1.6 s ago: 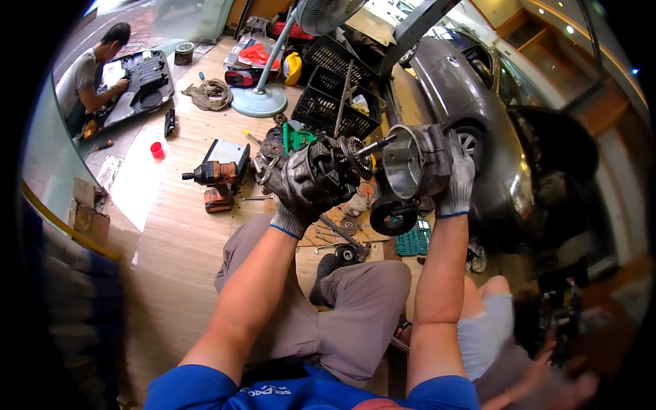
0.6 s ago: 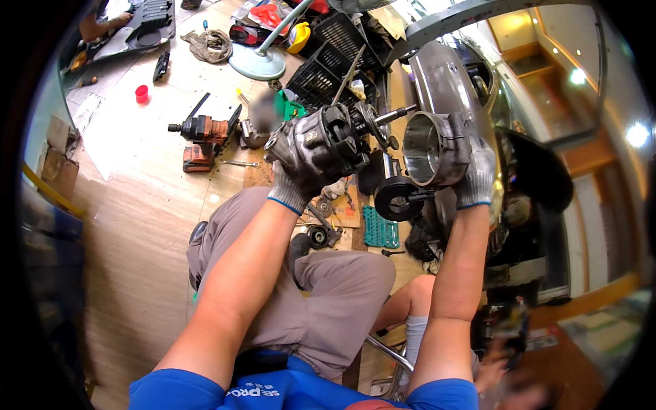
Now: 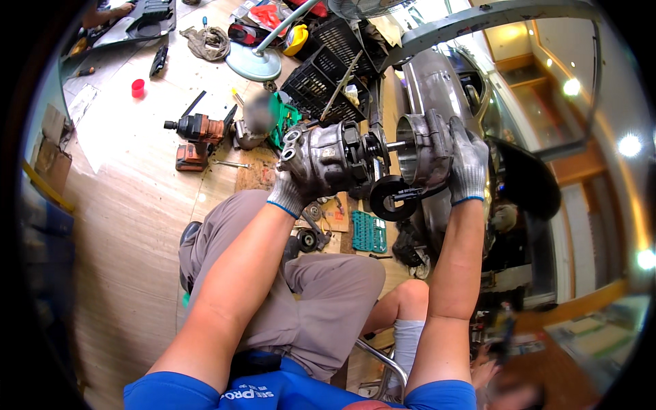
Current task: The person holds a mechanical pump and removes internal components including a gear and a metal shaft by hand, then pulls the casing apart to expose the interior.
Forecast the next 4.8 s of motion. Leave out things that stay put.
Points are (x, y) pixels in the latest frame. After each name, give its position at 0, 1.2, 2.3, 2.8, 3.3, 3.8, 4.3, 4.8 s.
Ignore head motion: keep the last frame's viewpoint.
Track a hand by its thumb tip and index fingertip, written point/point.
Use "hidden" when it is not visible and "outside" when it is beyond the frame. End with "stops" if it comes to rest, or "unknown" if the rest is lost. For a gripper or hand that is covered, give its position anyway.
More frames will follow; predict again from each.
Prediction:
metal pump body with shaft: (328, 157) (334, 159) (338, 158) (342, 159) (339, 158) (334, 161) (328, 160) (320, 154)
round metal pump casing cover: (425, 150) (433, 143) (440, 142) (427, 141) (419, 146) (408, 150) (394, 140) (386, 131)
left hand: (355, 169)/(361, 151) (358, 177)/(363, 151) (363, 176)/(369, 143) (362, 179)/(370, 149) (359, 180)/(363, 149) (359, 180)/(363, 147) (356, 168)/(352, 140) (341, 162)/(343, 135)
right hand: (454, 118)/(444, 121) (457, 121)/(443, 112) (471, 125)/(447, 115) (440, 134)/(437, 109) (446, 112)/(441, 111) (430, 118)/(432, 114) (426, 128)/(423, 103) (384, 166)/(418, 109)

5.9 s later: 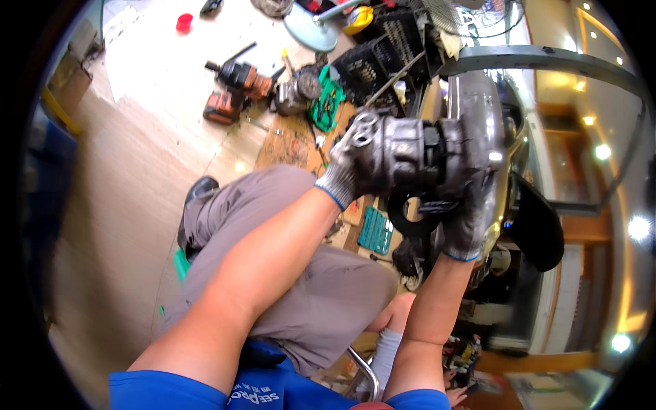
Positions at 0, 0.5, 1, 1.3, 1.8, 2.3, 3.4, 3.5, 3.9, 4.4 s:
metal pump body with shaft: (396, 155) (403, 155) (391, 151) (386, 155) (397, 164) (398, 160) (398, 163) (399, 162) (403, 167) (405, 166)
round metal pump casing cover: (467, 157) (462, 151) (459, 150) (458, 160) (462, 168) (461, 163) (456, 165) (457, 165) (455, 165) (452, 164)
left hand: (411, 178)/(422, 153) (408, 167)/(414, 141) (407, 166)/(417, 145) (403, 158)/(418, 147) (401, 140)/(428, 155) (385, 128)/(412, 140) (384, 133)/(410, 147) (385, 131)/(413, 146) (378, 131)/(400, 143) (376, 135)/(399, 141)
right hand: (473, 185)/(486, 148) (489, 166)/(472, 134) (475, 171)/(476, 141) (478, 180)/(487, 147) (465, 177)/(492, 150) (477, 187)/(479, 154) (465, 188)/(480, 157) (469, 189)/(480, 154) (477, 187)/(463, 144) (473, 185)/(461, 142)

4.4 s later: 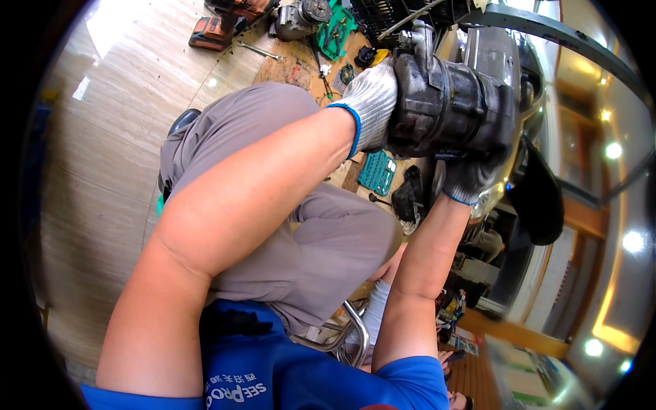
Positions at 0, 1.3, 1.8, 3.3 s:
metal pump body with shaft: (433, 105) (428, 100) (418, 104) (390, 93)
round metal pump casing cover: (493, 115) (491, 117) (483, 123) (358, 88)
left hand: (401, 62)/(428, 75) (395, 57)/(420, 75) (406, 65)/(432, 75) (360, 50)/(377, 72)
right hand: (519, 146)/(504, 93) (514, 149)/(502, 98) (499, 150)/(504, 116) (416, 100)/(414, 91)

